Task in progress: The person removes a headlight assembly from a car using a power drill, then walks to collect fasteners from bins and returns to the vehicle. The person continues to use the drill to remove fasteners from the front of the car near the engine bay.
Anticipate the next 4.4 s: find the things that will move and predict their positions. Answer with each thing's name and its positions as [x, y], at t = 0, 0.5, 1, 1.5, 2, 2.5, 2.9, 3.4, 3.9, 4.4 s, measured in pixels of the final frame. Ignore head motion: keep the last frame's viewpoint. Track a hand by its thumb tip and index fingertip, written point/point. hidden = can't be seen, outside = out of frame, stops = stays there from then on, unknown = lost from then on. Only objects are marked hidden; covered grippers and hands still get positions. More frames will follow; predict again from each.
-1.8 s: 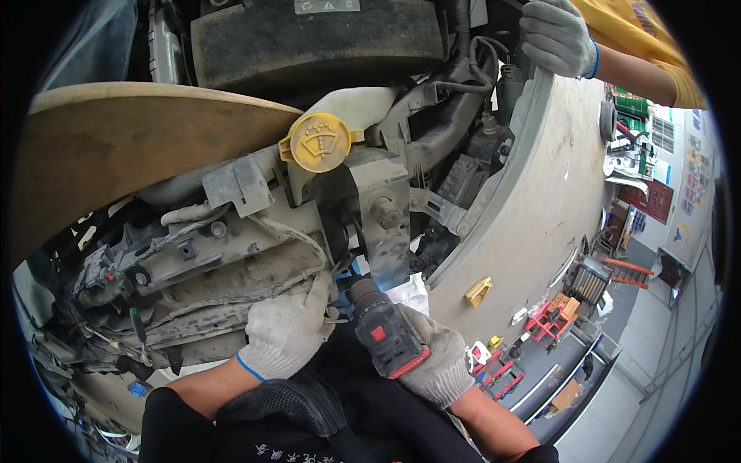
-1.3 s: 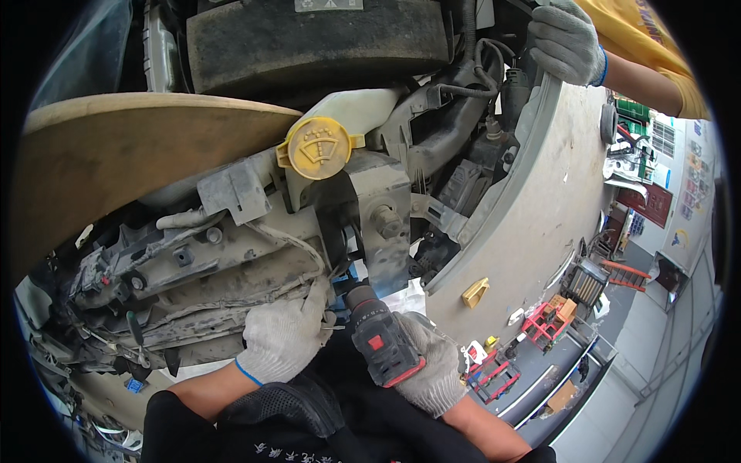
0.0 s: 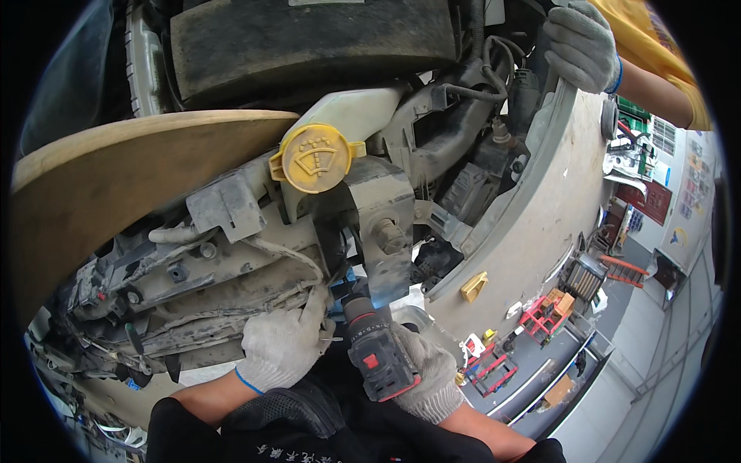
black and red cordless drill: [379, 353] [378, 354] [375, 350] [375, 361] [377, 366] [362, 366] [374, 355] [369, 349] [364, 342] [361, 358]
small blue-handled screwdriver: [331, 339] [330, 337] [329, 331] [328, 344] [329, 353] [325, 343] [328, 312] [310, 313] [313, 314] [336, 313]
left hand: [324, 327]/[317, 290] [326, 324]/[316, 287] [327, 321]/[319, 283] [323, 329]/[318, 296] [328, 329]/[323, 298] [320, 338]/[317, 293] [323, 318]/[318, 283] [322, 315]/[315, 280] [323, 318]/[315, 286] [326, 301]/[332, 288]
right hand: [375, 371]/[390, 325] [373, 372]/[390, 326] [365, 369]/[388, 327] [377, 369]/[393, 327] [379, 371]/[394, 330] [370, 372]/[385, 329] [372, 364]/[402, 333] [363, 362]/[389, 332] [360, 358]/[389, 324] [364, 367]/[386, 346]

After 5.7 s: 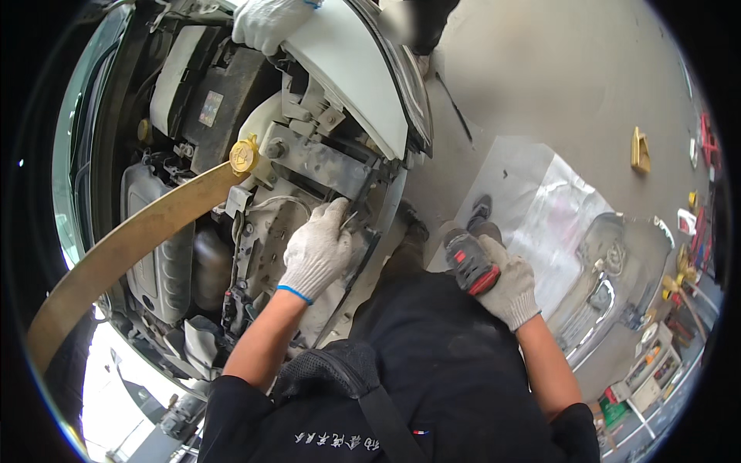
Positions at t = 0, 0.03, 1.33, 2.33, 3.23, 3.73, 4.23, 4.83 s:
black and red cordless drill: [469, 262] [477, 257] [574, 177] [572, 176] [581, 194] [578, 213] [592, 244] [581, 236]
small blue-handled screwdriver: [348, 220] [353, 216] [362, 188] hidden hidden hidden hidden hidden
left hand: [337, 225]/[335, 202] [344, 225]/[339, 199] [368, 204]/[352, 199] [332, 207]/[313, 202] [369, 209]/[353, 196] [414, 228]/[407, 215] [407, 173]/[400, 167] [411, 189]/[405, 184]
right hand: [471, 277]/[485, 243] [477, 271]/[490, 237] [577, 193]/[577, 186] [574, 190]/[574, 182] [583, 210]/[584, 206] [577, 228]/[582, 221] [589, 264]/[594, 252] [580, 255]/[586, 246]

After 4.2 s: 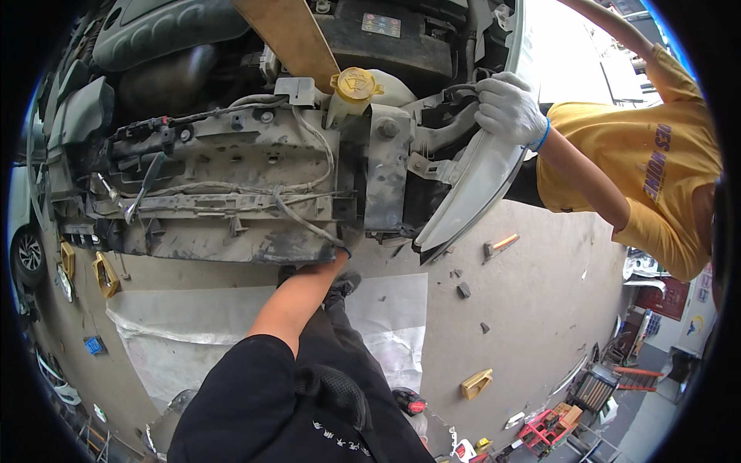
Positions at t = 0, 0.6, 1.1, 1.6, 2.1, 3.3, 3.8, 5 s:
black and red cordless drill: [409, 402] [410, 391] [410, 382] [391, 398] [380, 396] [370, 389] [350, 399] hidden
left hand: [358, 229]/[360, 219] [347, 240]/[346, 231] [354, 255]/[352, 248] [305, 288]/[303, 283] [261, 279]/[265, 283] [321, 222]/[293, 228] [356, 262]/[328, 256] [549, 360]/[549, 355]
right hand: [396, 411]/[404, 407] [399, 401]/[406, 400] [400, 392]/[406, 391] [383, 406]/[390, 406] [365, 400]/[377, 401] [356, 390]/[362, 399] [339, 401]/[335, 404] [433, 396]/[421, 394]

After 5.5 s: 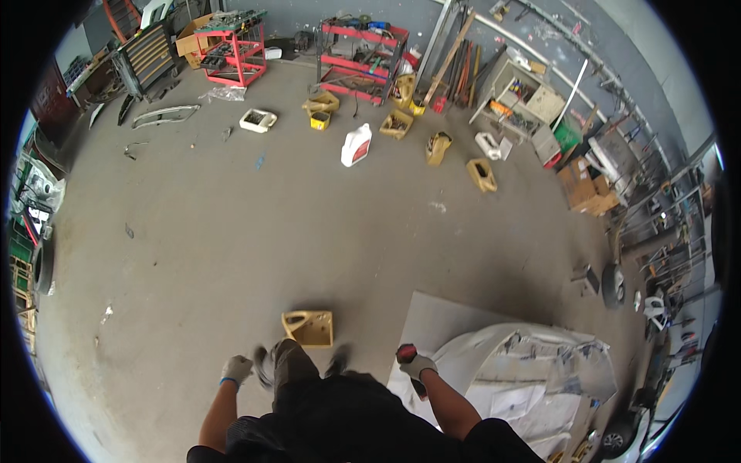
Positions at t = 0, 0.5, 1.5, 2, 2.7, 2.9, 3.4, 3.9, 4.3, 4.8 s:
black and red cordless drill: [408, 355] [418, 326] [503, 188] [484, 204] [486, 157] [475, 158] [462, 158] stops
small blue-handled screwdriver: hidden hidden hidden [417, 100] [420, 130] hidden hidden hidden hidden hidden
left hand: [248, 361]/[249, 366] [255, 259]/[255, 267] [390, 136]/[386, 140] [419, 100]/[416, 103] [423, 128]/[418, 132] [405, 141]/[403, 147] [399, 139]/[395, 140] [403, 146]/[400, 149] [401, 142]/[398, 143] [398, 144]/[395, 143]
right hand: [400, 368]/[409, 363] [403, 330]/[411, 335] [495, 186]/[501, 195] [475, 196]/[477, 211] [485, 157]/[489, 161] [476, 160]/[479, 161] [465, 160]/[465, 161] stops

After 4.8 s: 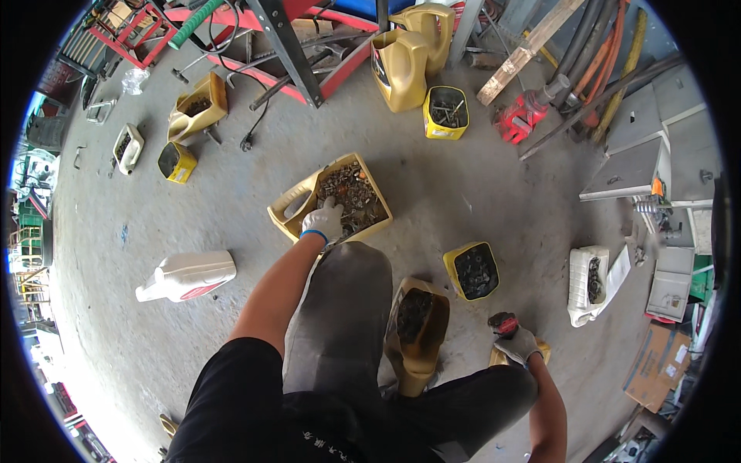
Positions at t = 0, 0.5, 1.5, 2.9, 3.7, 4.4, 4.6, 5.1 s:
gold oil jug with cut-out side: [399, 69] [399, 69] [399, 69] [399, 69] [399, 74] [427, 159] [468, 220] [468, 220]
left hand: [337, 223]/[338, 212] [338, 241]/[333, 234] [423, 290]/[419, 286] [440, 140]/[429, 127] [439, 107]/[421, 83] [486, 169]/[449, 155] [496, 194]/[477, 195] [438, 233]/[431, 232]

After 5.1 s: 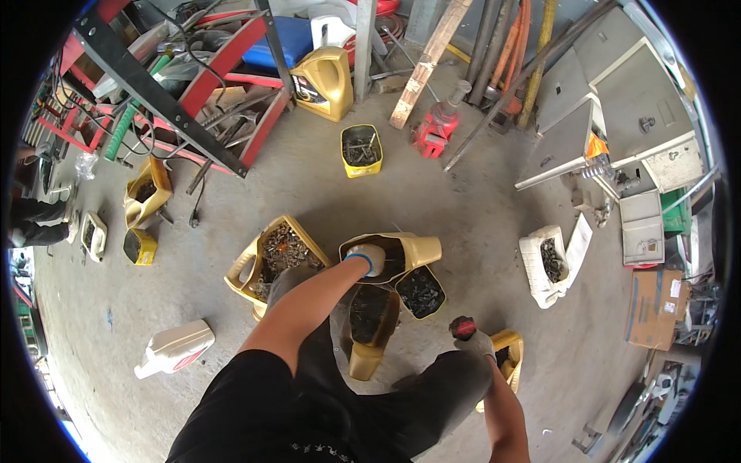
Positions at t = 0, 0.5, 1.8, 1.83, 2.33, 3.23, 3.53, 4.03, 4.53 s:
left hand: [379, 263]/[374, 263] [371, 259]/[373, 250] [405, 287]/[408, 287] [410, 297]/[413, 299] unknown

